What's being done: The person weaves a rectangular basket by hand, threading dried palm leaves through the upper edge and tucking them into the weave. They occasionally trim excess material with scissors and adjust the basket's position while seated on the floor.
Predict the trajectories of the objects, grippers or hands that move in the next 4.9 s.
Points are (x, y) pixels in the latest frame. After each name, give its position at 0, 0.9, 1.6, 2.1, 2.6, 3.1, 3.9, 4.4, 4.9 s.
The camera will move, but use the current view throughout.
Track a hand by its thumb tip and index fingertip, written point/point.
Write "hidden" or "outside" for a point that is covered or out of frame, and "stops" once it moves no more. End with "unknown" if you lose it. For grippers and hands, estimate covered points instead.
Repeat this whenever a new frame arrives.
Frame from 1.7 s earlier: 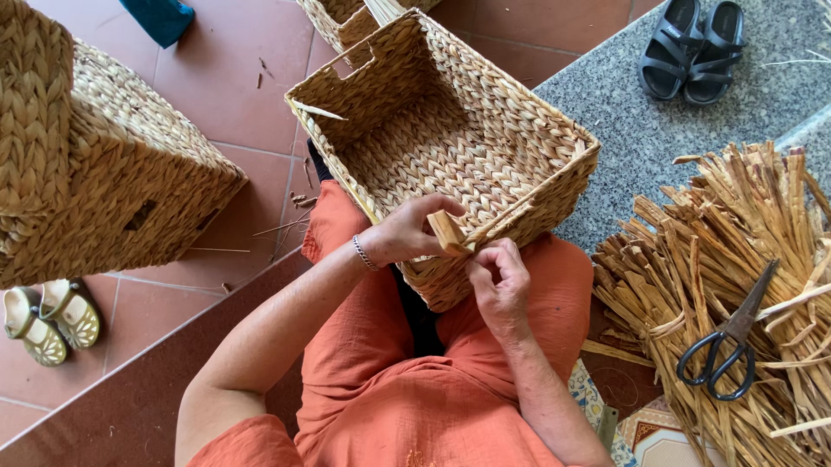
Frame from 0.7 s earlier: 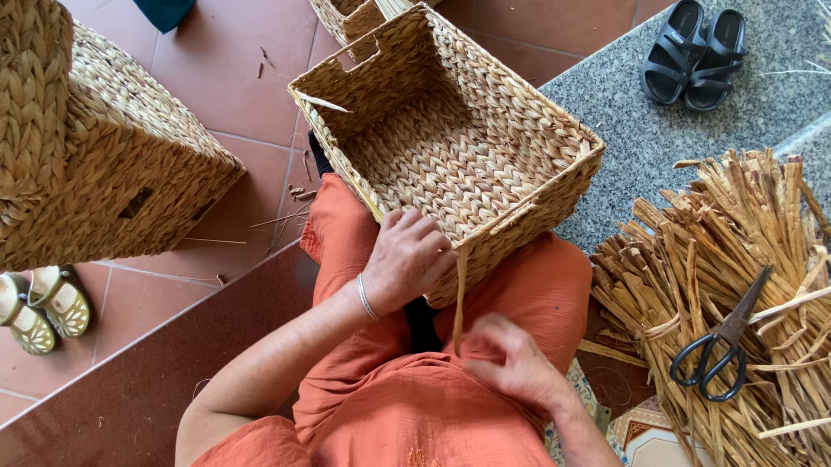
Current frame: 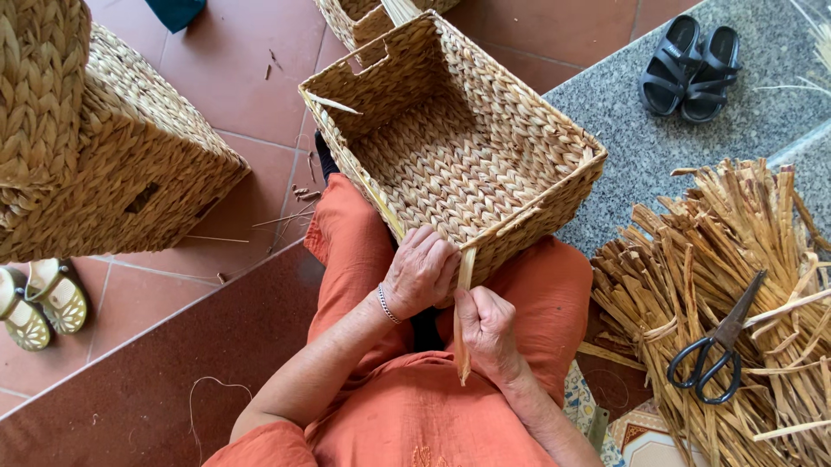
dried palm leaf strip: (464, 311) (428, 212) (443, 229) (440, 238) (451, 240) (449, 241) (454, 292) stops
left hand: (458, 257)/(453, 255) (430, 191)/(411, 154) (436, 232)/(448, 217) (440, 260)/(450, 242) (447, 259)/(447, 245) (444, 259)/(456, 236) (451, 259)/(465, 232) (454, 260)/(457, 245) (447, 276)/(453, 253)
right hand: (457, 290)/(469, 309) (461, 273)/(467, 256) (462, 276)/(458, 253) (461, 276)/(458, 254) (457, 279)/(460, 258) (452, 275)/(467, 258) (456, 331)/(466, 330) (455, 301)/(450, 310) (452, 316)/(456, 334)

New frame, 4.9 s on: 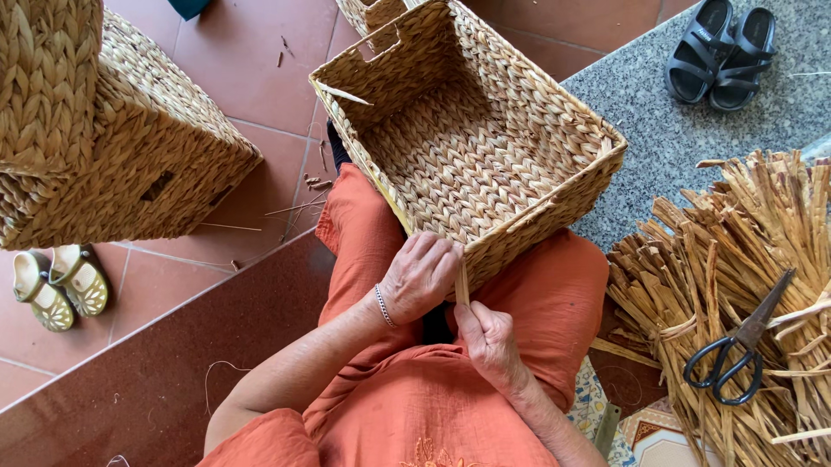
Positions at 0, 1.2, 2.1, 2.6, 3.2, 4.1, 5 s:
dried palm leaf strip: (462, 285) (428, 284) (429, 230) (440, 231) (445, 240) (448, 246) (457, 309)
left hand: (454, 269)/(461, 245) (452, 260)/(446, 252) (402, 216)/(405, 195) (426, 220)/(439, 209) (448, 247)/(451, 236) (456, 245)/(461, 233) (466, 270)/(453, 257)
right hand: (460, 309)/(464, 326) (471, 254)/(471, 228) (444, 278)/(455, 257) (440, 277)/(454, 259) (441, 279)/(459, 262) (458, 266)/(459, 265) (480, 305)/(461, 320)

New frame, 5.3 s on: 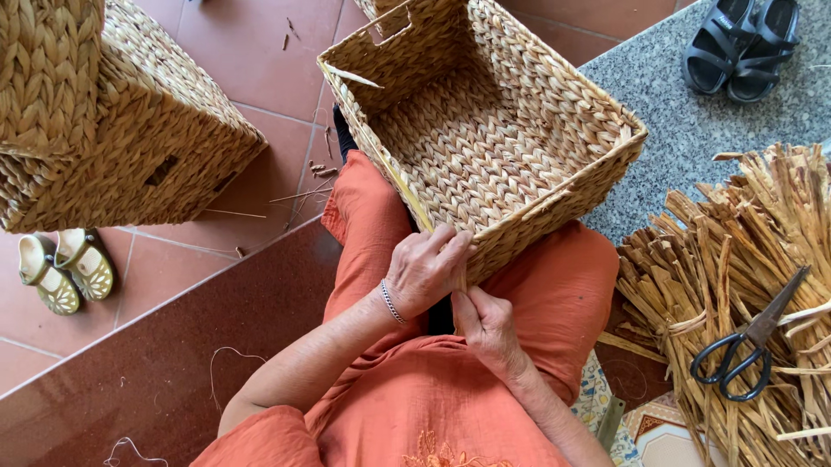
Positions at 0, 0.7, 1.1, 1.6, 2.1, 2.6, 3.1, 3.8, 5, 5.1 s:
rectangular woven basket: (480, 132) (479, 137) (482, 127) (485, 131) (439, 167) (457, 177) (449, 193) (450, 188) stops
dried palm leaf strip: (460, 285) (449, 278) (433, 222) (461, 203) (556, 160) (590, 208) (597, 232) (601, 203) (607, 225) (611, 247)
left hand: (470, 252)/(466, 239) (443, 293)/(450, 264) (436, 226)/(434, 210) (467, 199)/(460, 196) (528, 151)/(529, 180) (565, 200)/(569, 200) (566, 244)/(564, 219) (589, 202)/(597, 194) (581, 236)/(605, 192) (587, 231)/(604, 207)
right hand: (457, 296)/(464, 313) (429, 301)/(453, 323) (455, 281)/(509, 247) (467, 260)/(536, 220) (592, 237)/(618, 189) (598, 259)/(634, 205) (596, 250)/(614, 229) (592, 242)/(633, 225) (606, 252)/(617, 264) (615, 274)/(627, 282)

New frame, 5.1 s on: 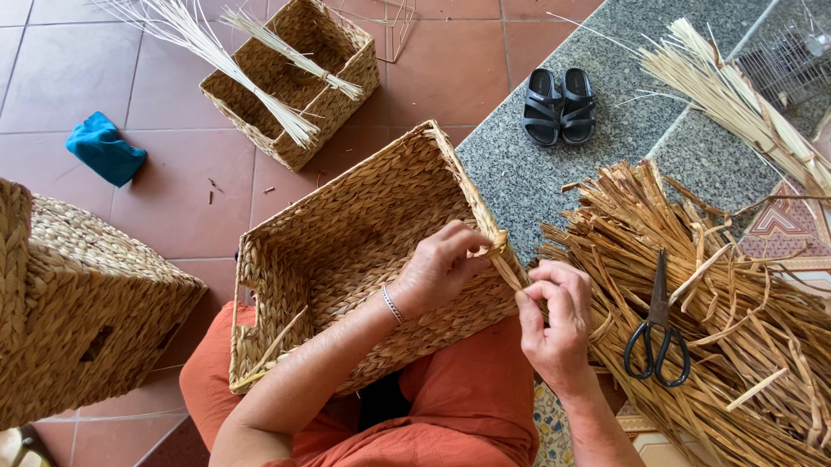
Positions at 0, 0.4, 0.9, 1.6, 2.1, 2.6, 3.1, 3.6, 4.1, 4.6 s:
dried palm leaf strip: (506, 270) (499, 258) (500, 275) (478, 222) (486, 248) (485, 246) (485, 242) (484, 261) (485, 250) (468, 248)
left hand: (488, 263)/(491, 241) (481, 262)/(477, 255) (480, 264)/(485, 245) (476, 225)/(468, 190) (466, 241)/(476, 230) (485, 249)/(488, 238) (483, 243)/(487, 233) (475, 258)/(485, 238) (470, 288)/(483, 257) (468, 267)/(461, 259)
right hand: (518, 290)/(528, 292) (507, 277)/(501, 297) (501, 300)/(504, 324) (496, 259)/(500, 243) (487, 264)/(503, 248) (491, 267)/(515, 262) (485, 267)/(498, 256) (473, 286)/(482, 285) (468, 281)/(478, 278) (473, 246)/(476, 239)

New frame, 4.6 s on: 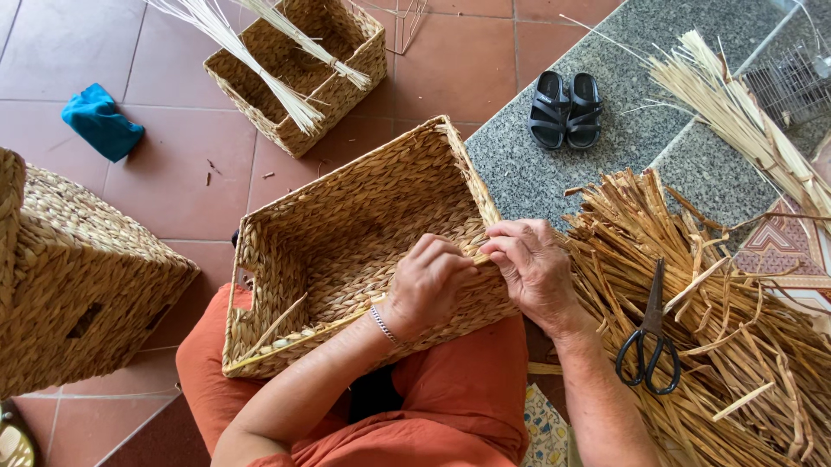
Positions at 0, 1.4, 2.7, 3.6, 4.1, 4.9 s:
dried palm leaf strip: (478, 252) (493, 248) (494, 256) (501, 250) (500, 244) hidden
left hand: (476, 270)/(469, 263) (473, 262)/(478, 252) (483, 259)/(483, 250) (496, 259)/(480, 258) (494, 250)/(477, 260) (485, 265)/(473, 264)
right hand: (484, 250)/(486, 244) (481, 269)/(500, 238) (480, 269)/(486, 275) (494, 267)/(505, 262) (486, 266)/(494, 261) (488, 283)/(499, 274)

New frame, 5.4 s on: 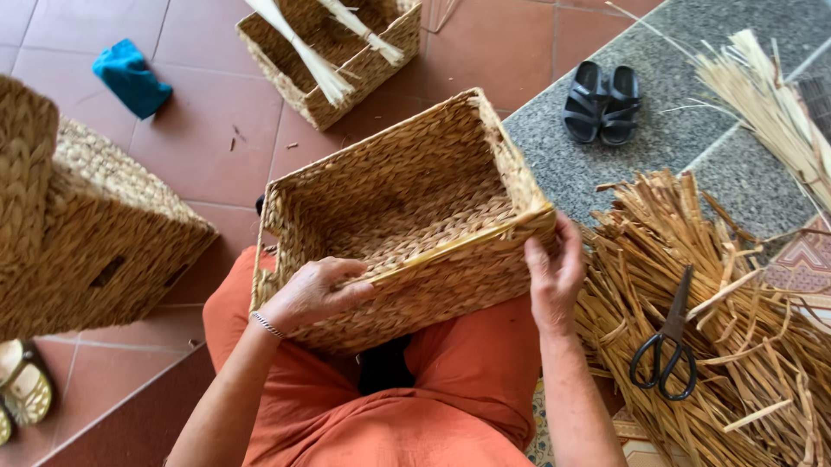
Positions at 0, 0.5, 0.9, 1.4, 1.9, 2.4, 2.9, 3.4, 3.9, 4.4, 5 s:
rectangular woven basket: (400, 223) (413, 210) (421, 203) (418, 202) (427, 208) (450, 218) (450, 208) (446, 235) (425, 243) (389, 249) (406, 233)
left hand: (370, 285)/(364, 273) (427, 269)/(406, 279) (467, 227)/(462, 224) (445, 221)/(444, 215) (352, 279)/(344, 261) (369, 279)/(362, 272) (374, 270)/(352, 259) (376, 314)/(363, 308) (353, 357)/(335, 342) (326, 335)/(316, 311) (337, 324)/(331, 298)
right hand: (531, 241)/(547, 216) (539, 179)/(558, 161) (539, 176)/(558, 159) (535, 174)/(555, 159) (539, 184)/(561, 175) (558, 213)/(572, 205) (552, 203)/(570, 196) (555, 217)/(569, 211) (559, 202)/(578, 184) (654, 288)/(659, 284) (609, 351)/(670, 313)

